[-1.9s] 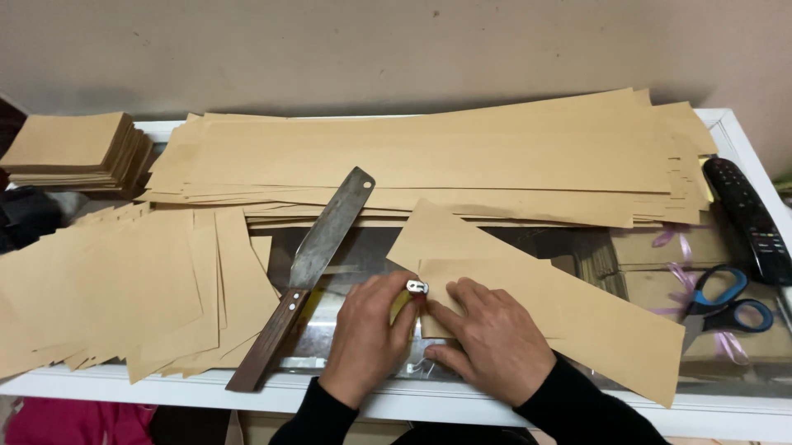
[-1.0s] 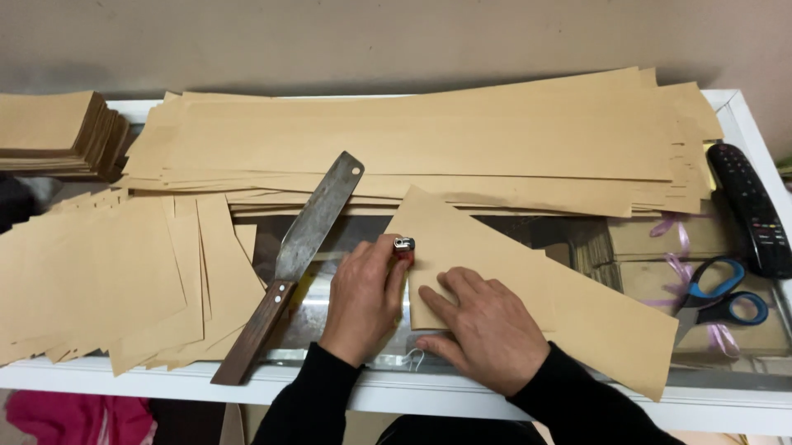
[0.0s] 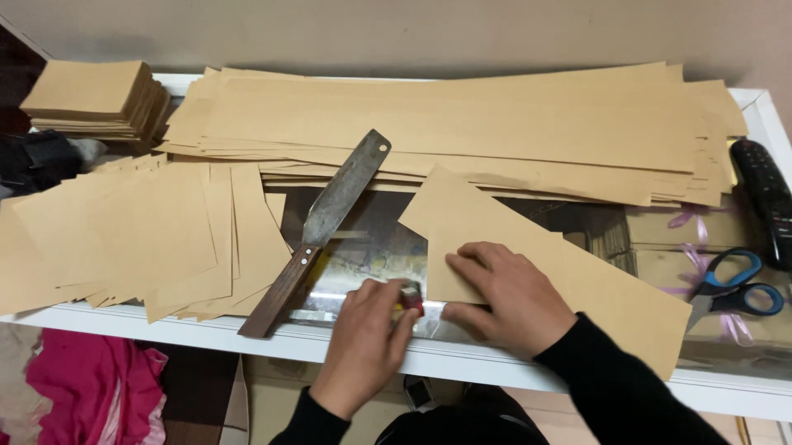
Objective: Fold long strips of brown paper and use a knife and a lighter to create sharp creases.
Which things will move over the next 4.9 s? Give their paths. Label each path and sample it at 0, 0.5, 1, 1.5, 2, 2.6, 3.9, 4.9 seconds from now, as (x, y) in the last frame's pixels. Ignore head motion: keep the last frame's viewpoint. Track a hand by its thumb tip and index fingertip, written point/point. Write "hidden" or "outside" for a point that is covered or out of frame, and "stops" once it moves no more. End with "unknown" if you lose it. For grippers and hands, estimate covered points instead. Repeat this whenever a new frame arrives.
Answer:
red lighter: (412, 299) (387, 291) (402, 271) stops
knife with wooden handle: (318, 231) (318, 231) (318, 231) (318, 231) (318, 231) (320, 234) (397, 295) (473, 272)
folded brown paper: (497, 269) (497, 269) (520, 285) (552, 279) (529, 293) (570, 285) (591, 280) (572, 292)
left hand: (415, 313)/(410, 293) (381, 306)/(373, 266) (441, 287)/(427, 253) (488, 265)/(488, 275) (444, 267)/(440, 275) (328, 260)/(299, 226) (395, 327)/(371, 295) (478, 296)/(449, 266)
right hand: (445, 310)/(450, 258) (461, 286)/(467, 224) (487, 245)/(497, 243) (521, 232)/(546, 260) (517, 297)/(504, 296) (567, 269)/(545, 272) (588, 260)/(570, 264) (561, 283)/(550, 293)

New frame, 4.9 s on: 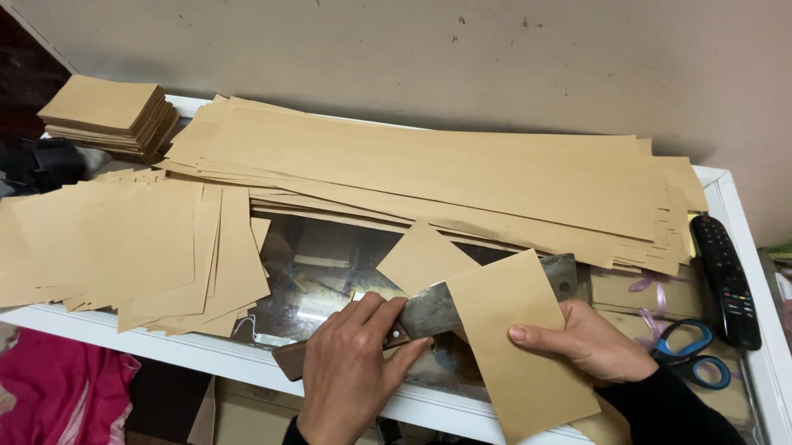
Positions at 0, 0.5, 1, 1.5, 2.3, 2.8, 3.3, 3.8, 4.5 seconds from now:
knife with wooden handle: (427, 315) (390, 319) (425, 314) (408, 324) (424, 327) (389, 328) (421, 317) (321, 276) (297, 278)
folded brown paper: (522, 344) (541, 335) (513, 341) (512, 342) (507, 355) (542, 366) (516, 359) (517, 358) (430, 299)
left hand: (429, 339)/(404, 307) (388, 347)/(363, 307) (429, 336)/(405, 303) (408, 348)/(385, 307) (430, 345)/(406, 308) (385, 347)/(367, 304) (425, 341)/(401, 300) (332, 307)/(298, 274) (390, 336)/(374, 290)
right hand: (512, 334)/(504, 342) (530, 329)/(521, 336) (505, 337)/(496, 344) (505, 341)/(490, 336) (498, 355)/(483, 353) (523, 359)/(507, 351) (507, 362)/(489, 354) (502, 360)/(488, 354) (443, 289)/(424, 284)

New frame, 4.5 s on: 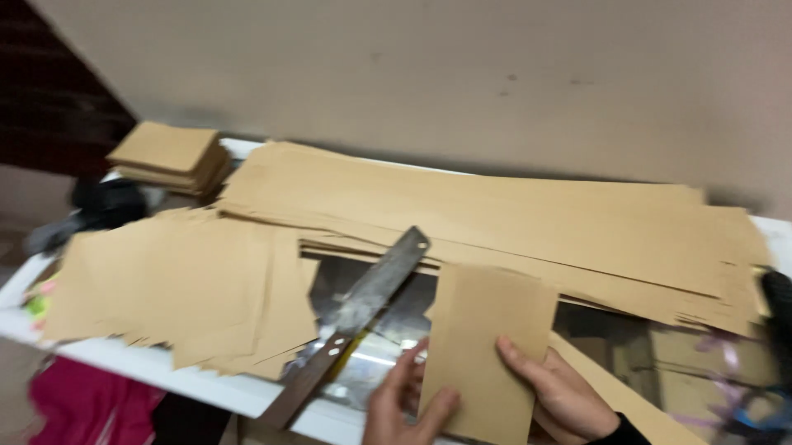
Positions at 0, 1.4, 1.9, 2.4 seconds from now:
folded brown paper: (486, 352) (172, 146) stops
long brown paper strip: (588, 377) (568, 381) (558, 371) (528, 357)
left hand: (445, 390)/(425, 339) (421, 399)/(417, 372) (443, 391)/(424, 353) (432, 331)/(432, 347)
right hand: (502, 343)/(477, 335) (509, 358)/(539, 309) (532, 323)/(534, 311) (566, 349)/(555, 337)

